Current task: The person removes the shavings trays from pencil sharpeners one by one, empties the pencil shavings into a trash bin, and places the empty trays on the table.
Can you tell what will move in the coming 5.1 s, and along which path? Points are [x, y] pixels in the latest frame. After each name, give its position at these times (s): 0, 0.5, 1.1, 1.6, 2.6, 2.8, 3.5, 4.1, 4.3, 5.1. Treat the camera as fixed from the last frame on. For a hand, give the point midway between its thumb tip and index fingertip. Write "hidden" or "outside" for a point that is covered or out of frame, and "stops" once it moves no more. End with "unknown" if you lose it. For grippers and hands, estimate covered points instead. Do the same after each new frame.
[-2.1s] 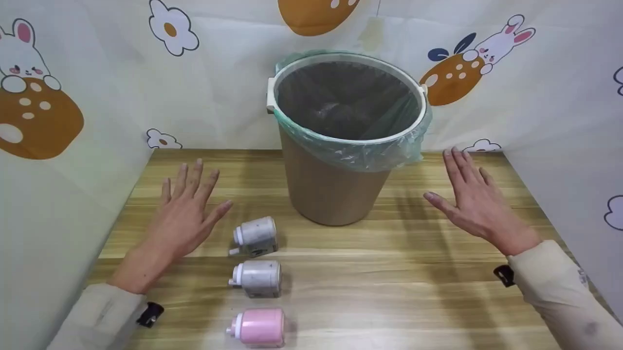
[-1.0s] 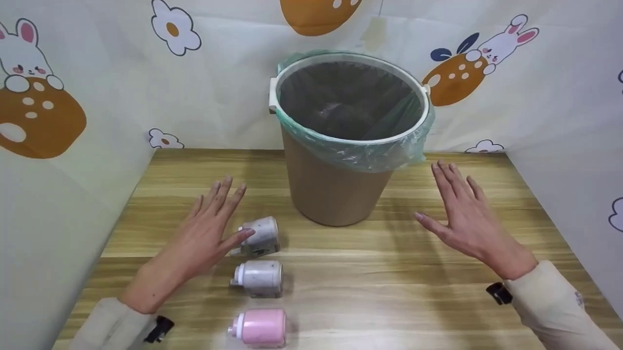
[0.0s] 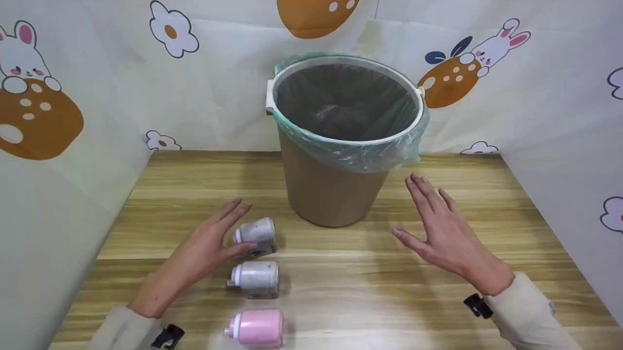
white pencil sharpener: [256, 234] [256, 234] [256, 234] [256, 234] [256, 234] [256, 234] [253, 223] [261, 219] [262, 219] [272, 218]
clear plastic shavings tray: hidden hidden hidden hidden hidden hidden [270, 239] [279, 239] [281, 239] [292, 241]
left hand: [249, 228] [251, 230] [252, 233] [252, 235] [256, 237] [256, 237] [255, 229] [263, 226] [265, 226] [275, 223]

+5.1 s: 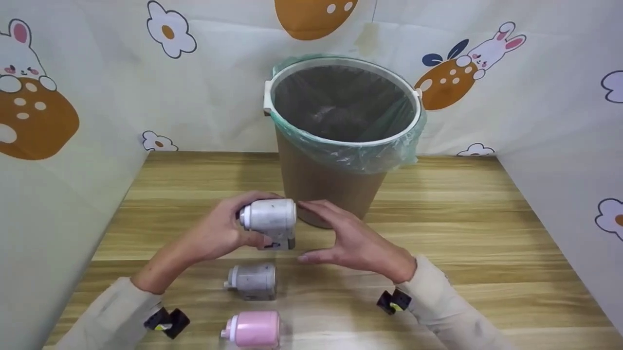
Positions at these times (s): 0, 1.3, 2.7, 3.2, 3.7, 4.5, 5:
white pencil sharpener: [270, 219] [271, 220] [267, 226] [258, 228] [253, 230] [251, 235] [252, 237]
clear plastic shavings tray: [289, 242] [290, 241] [307, 236] [313, 235] [323, 235] [342, 223] [355, 216]
left hand: [273, 224] [274, 226] [269, 230] [263, 232] [258, 236] [252, 240] [254, 242]
right hand: [295, 233] [285, 237] [310, 239] [318, 239] [329, 237] [348, 226] [361, 220]

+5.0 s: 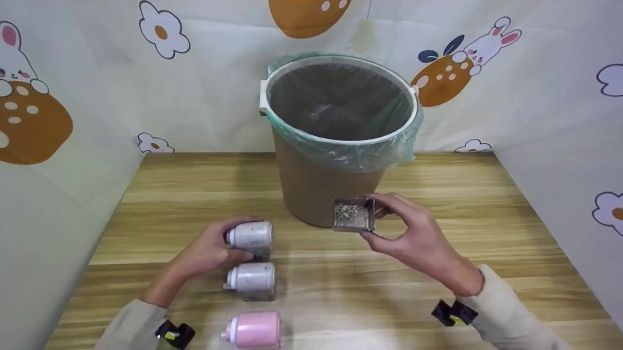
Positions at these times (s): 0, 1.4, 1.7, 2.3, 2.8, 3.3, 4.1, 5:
clear plastic shavings tray: [353, 215] [371, 189] [369, 178] [376, 147] [380, 128] [376, 113] [376, 98] [379, 94]
right hand: [360, 219] [377, 194] [376, 183] [382, 156] [385, 134] [384, 119] [384, 102] [365, 106]

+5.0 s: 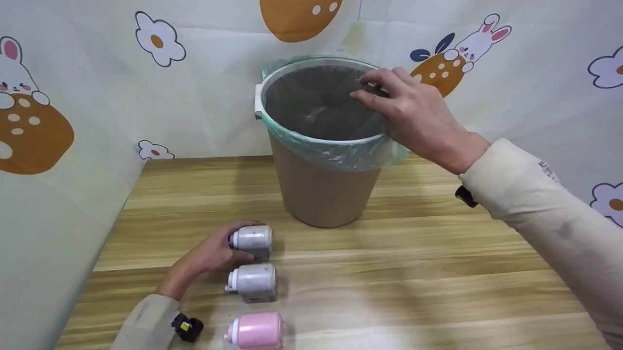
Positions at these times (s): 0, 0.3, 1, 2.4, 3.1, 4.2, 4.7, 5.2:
clear plastic shavings tray: [371, 93] [370, 98] [367, 97] [368, 100] [363, 101] [368, 126] [362, 146] [356, 168]
right hand: [358, 106] [359, 113] [360, 111] [372, 105] [374, 106] [376, 131] [370, 152] [365, 173]

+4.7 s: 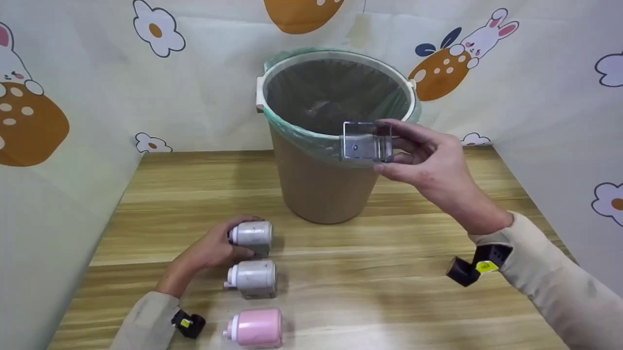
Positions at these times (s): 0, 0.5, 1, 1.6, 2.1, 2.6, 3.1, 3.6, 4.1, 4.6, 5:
clear plastic shavings tray: [367, 142] [360, 165] [358, 177] [355, 188] [353, 197] [352, 202] [350, 208] [350, 212] [342, 222] [336, 229] [335, 230]
right hand: [374, 148] [369, 169] [367, 182] [364, 193] [359, 201] [358, 207] [356, 211] [355, 216] [348, 226] [341, 234] [338, 234]

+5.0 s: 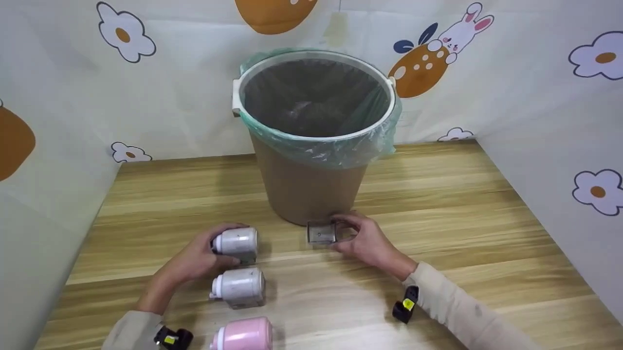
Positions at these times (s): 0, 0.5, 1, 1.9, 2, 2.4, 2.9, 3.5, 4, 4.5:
left hand: [239, 248] [240, 249] [239, 248] [240, 247] [240, 248] [239, 244] [235, 246] [222, 251] [209, 253] [209, 267]

